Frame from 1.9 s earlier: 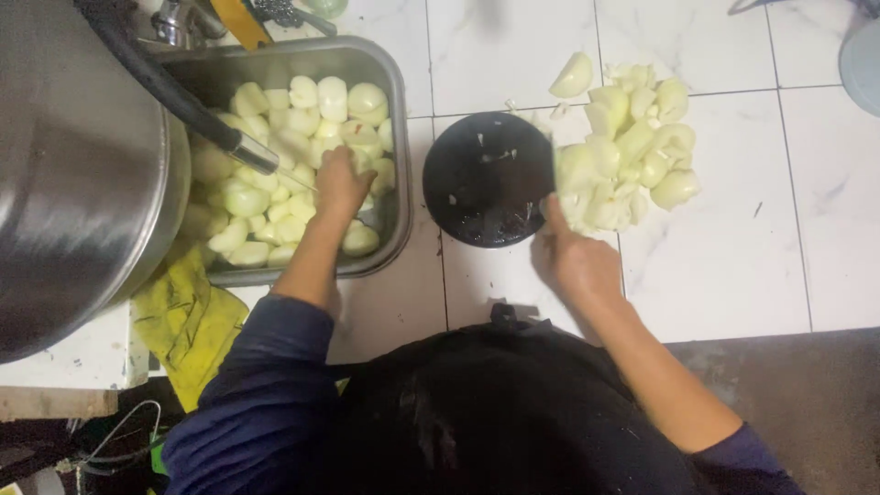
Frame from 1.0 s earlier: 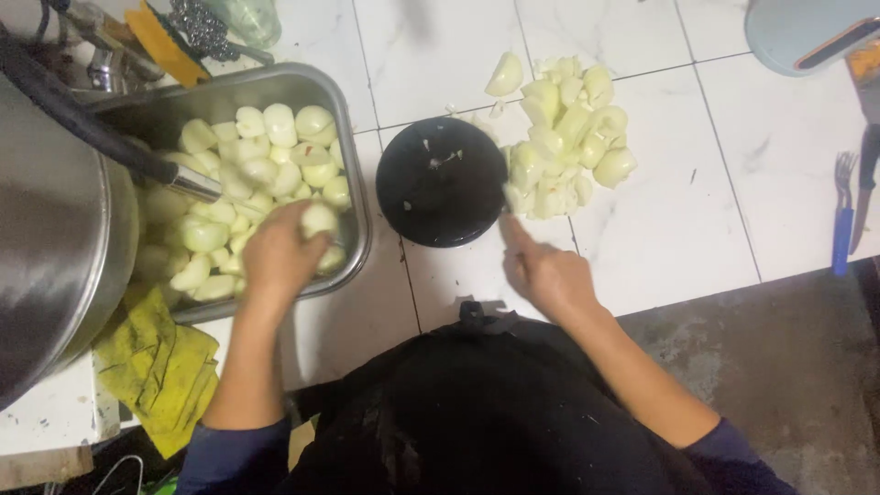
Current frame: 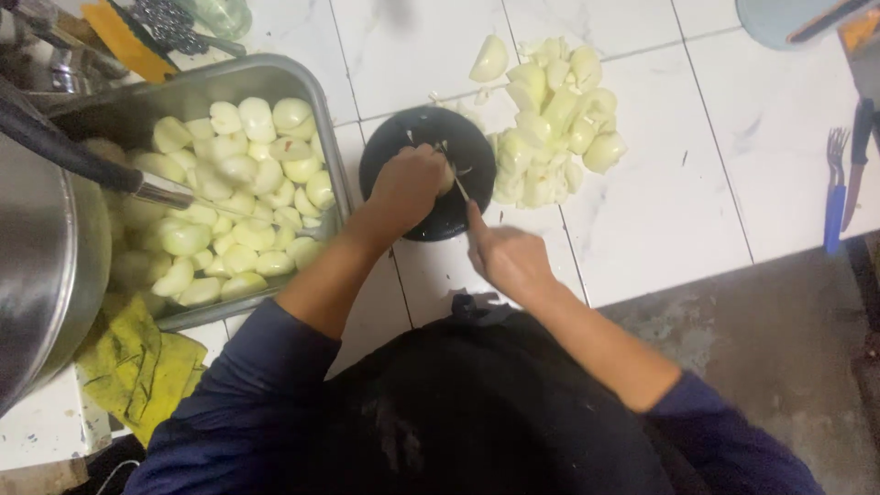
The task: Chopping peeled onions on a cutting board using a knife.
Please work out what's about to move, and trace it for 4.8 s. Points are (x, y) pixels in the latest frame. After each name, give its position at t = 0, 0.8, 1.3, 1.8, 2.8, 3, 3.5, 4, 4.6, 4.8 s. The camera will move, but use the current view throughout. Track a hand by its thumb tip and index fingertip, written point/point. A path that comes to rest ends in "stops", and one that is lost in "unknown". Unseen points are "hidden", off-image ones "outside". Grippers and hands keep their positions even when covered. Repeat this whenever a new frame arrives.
small kitchen knife with dark blue handle: (465, 197) (457, 189) (448, 194) (454, 204) (432, 183) (437, 190) (432, 189) (427, 182) (422, 193) (425, 202)
peeled onion: (439, 175) (434, 174) (431, 172) (431, 167) (427, 168) (430, 163) (425, 165) (426, 162) (419, 169) (419, 166)
left hand: (430, 179)/(433, 174) (423, 176)/(426, 175) (422, 175)/(422, 174) (428, 176)/(422, 166) (414, 175)/(415, 167) (414, 176)/(416, 166) (417, 176)/(413, 163) (413, 173)/(414, 168) (407, 177)/(409, 173) (399, 177)/(405, 172)
right hand: (477, 243)/(474, 199) (466, 232)/(469, 185) (459, 245)/(459, 198) (473, 258)/(464, 206) (450, 228)/(438, 182) (448, 235)/(447, 192) (453, 241)/(441, 195) (448, 231)/(437, 179) (442, 245)/(430, 198) (438, 265)/(435, 212)

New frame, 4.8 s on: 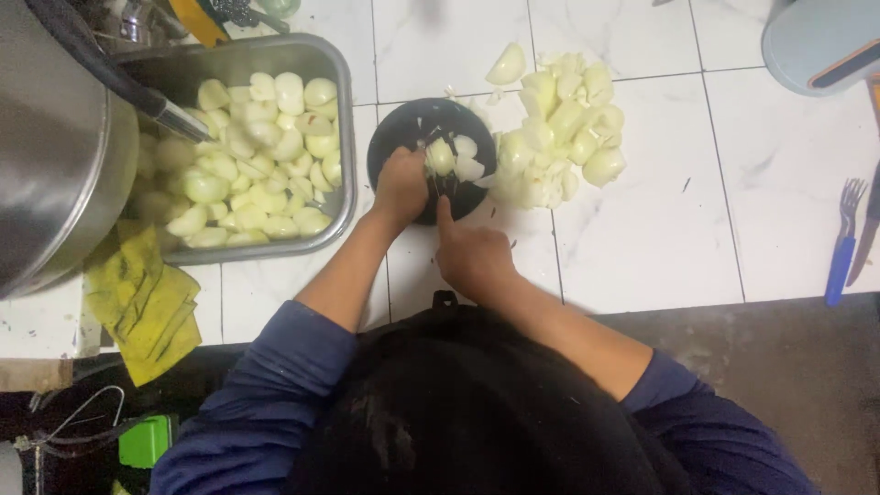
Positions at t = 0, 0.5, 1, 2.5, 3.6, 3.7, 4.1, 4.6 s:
small kitchen knife with dark blue handle: (439, 190) (435, 165) (494, 168) (489, 191) (479, 188) (481, 188) (477, 176) (470, 177)
peeled onion: (439, 157) (444, 152) (505, 139) hidden hidden hidden hidden hidden
peeled onion: hidden hidden hidden (316, 191) (444, 159) stops
left hand: (418, 164)/(424, 161) (407, 165)/(396, 128) (327, 184)/(317, 167) (312, 187)/(307, 183) (448, 163)/(441, 143) (439, 164)/(445, 141) stops
right hand: (443, 253)/(447, 200) (447, 224)/(446, 170) (496, 210)/(498, 176) (486, 229)/(489, 191) (487, 232)/(486, 193) (490, 230)/(490, 191) (479, 214)/(477, 178) (469, 216)/(473, 178)

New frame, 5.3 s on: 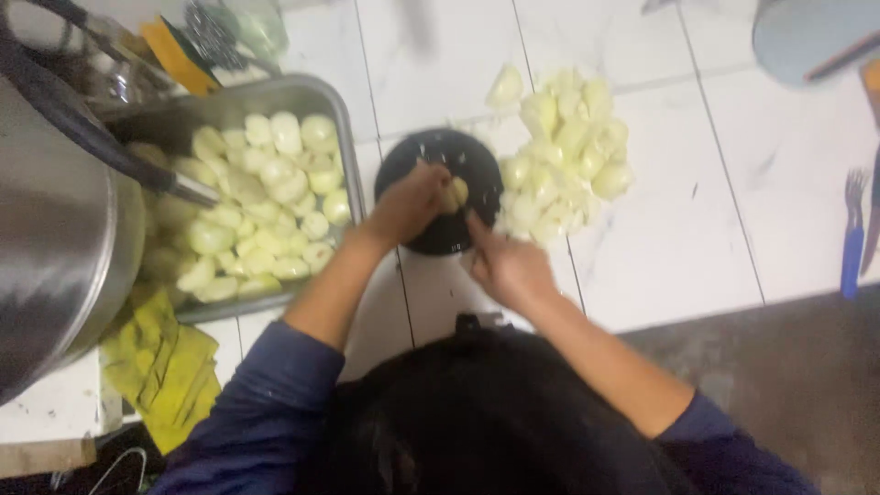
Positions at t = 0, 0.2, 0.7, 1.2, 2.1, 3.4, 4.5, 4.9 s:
small kitchen knife with dark blue handle: (466, 209) (459, 202) (449, 209) (447, 212) (465, 203) (442, 225) (534, 209) (503, 214)
peeled onion: (452, 194) (452, 189) (451, 192) (454, 195) (472, 185) (472, 185) hidden hidden
large peeled onion: hidden hidden hidden hidden hidden hidden (237, 256) (374, 219)
left hand: (438, 194)/(443, 178) (439, 196)/(440, 178) (438, 198)/(435, 183) (433, 196)/(431, 183) (438, 188)/(429, 179) (325, 204)/(327, 197) (239, 260)/(238, 237) (363, 234)/(359, 204)
right hand: (471, 248)/(470, 200) (468, 250)/(466, 206) (460, 254)/(456, 208) (461, 265)/(457, 217) (470, 253)/(479, 207) (455, 270)/(442, 231) (543, 264)/(539, 221) (521, 271)/(526, 224)

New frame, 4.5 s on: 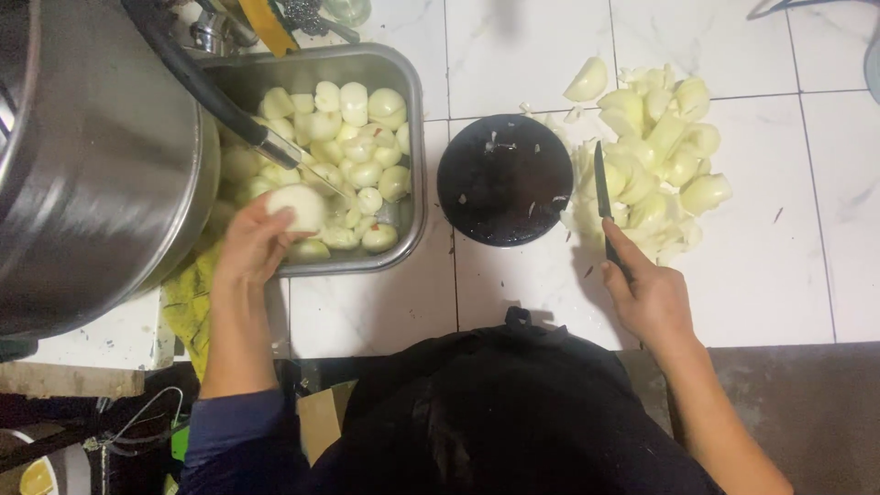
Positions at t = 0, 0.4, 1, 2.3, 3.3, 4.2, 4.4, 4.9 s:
small kitchen knife with dark blue handle: (605, 209) (569, 210) (570, 217) (557, 205) (542, 205) (524, 216) (528, 212) (516, 216)
large peeled onion: (296, 210) (452, 199) (579, 191) (577, 199) (585, 188) (567, 190) (561, 191) (555, 186)
left hand: (298, 214)/(298, 192) (421, 208)/(422, 177) (493, 212)/(505, 183) (507, 198)/(522, 191) (521, 186)/(527, 168) (506, 192)/(509, 175) (501, 198)/(506, 174) (502, 205)/(504, 181)
right hand: (604, 267)/(608, 222) (577, 270)/(590, 224) (578, 259)/(588, 240) (565, 240)/(565, 207) (551, 241)/(551, 208) (532, 246)/(530, 212) (541, 252)/(540, 215) (524, 257)/(529, 216)

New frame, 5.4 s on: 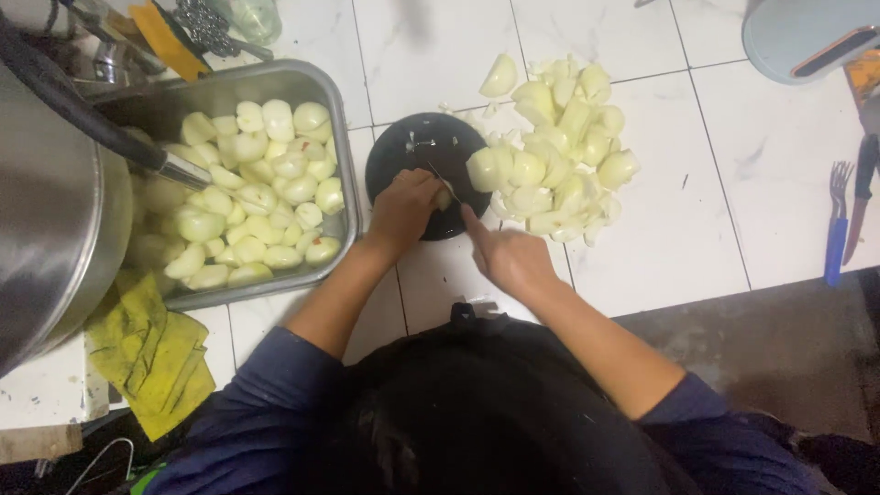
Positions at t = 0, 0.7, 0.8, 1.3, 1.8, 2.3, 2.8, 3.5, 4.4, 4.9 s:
small kitchen knife with dark blue handle: (457, 199) (450, 200) (455, 217) (452, 218) (522, 176) (533, 184) (511, 185) (502, 190) (489, 198) (484, 201)
large peeled onion: (440, 197) (441, 195) (444, 203) (467, 176) (467, 176) (467, 176) hidden hidden hidden hidden
peeled onion: hidden hidden hidden hidden hidden hidden (300, 236) (458, 176) stops
left hand: (438, 201)/(441, 191) (435, 200)/(435, 190) (435, 198)/(433, 187) (366, 197)/(359, 182) (333, 208)/(331, 182) (342, 226)/(329, 196) (319, 250)/(281, 211) (439, 169)/(460, 156) (440, 178)/(454, 169) (443, 176)/(458, 167)
right hand: (476, 246)/(469, 207) (468, 244)/(461, 206) (471, 250)/(461, 210) (470, 260)/(454, 224) (527, 231)/(525, 189) (540, 250)/(539, 203) (517, 233)/(514, 193) (526, 232)/(525, 202) (503, 222)/(503, 196) (498, 226)/(498, 197)

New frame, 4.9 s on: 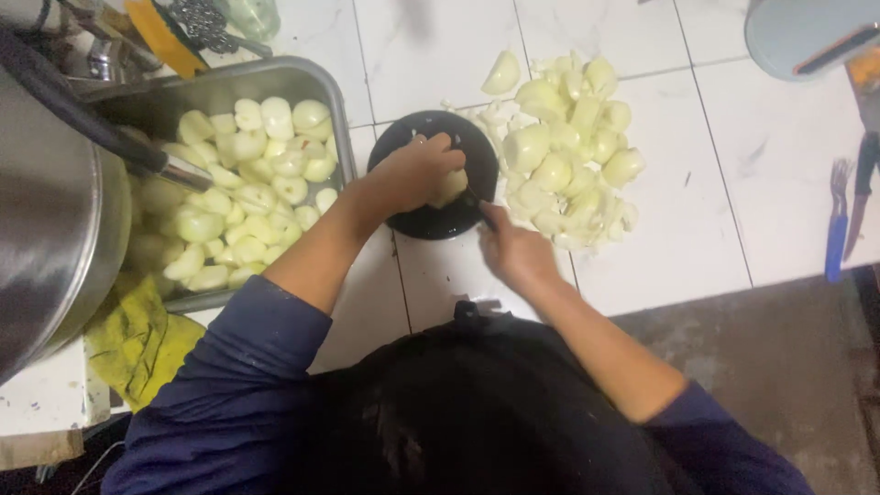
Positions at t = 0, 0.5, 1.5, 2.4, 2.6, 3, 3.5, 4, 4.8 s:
small kitchen knife with dark blue handle: (476, 203) (474, 198) (468, 193) (457, 198) (454, 212) (481, 201) (471, 213) (472, 215) (457, 201)
left hand: (436, 180)/(450, 171) (432, 179)/(451, 172) (429, 187)/(449, 179) (425, 188)/(434, 172) (421, 190)/(438, 177) (436, 193)/(451, 180) (428, 194)/(445, 181) (428, 198)/(438, 177) (431, 196)/(424, 172)
right hand: (490, 228)/(490, 199) (481, 225)/(481, 195) (482, 228)/(482, 194) (471, 233)/(468, 202) (462, 241)/(462, 211) (491, 232)/(494, 203) (484, 241)/(476, 211) (475, 240)/(473, 215) (470, 236)/(465, 206)

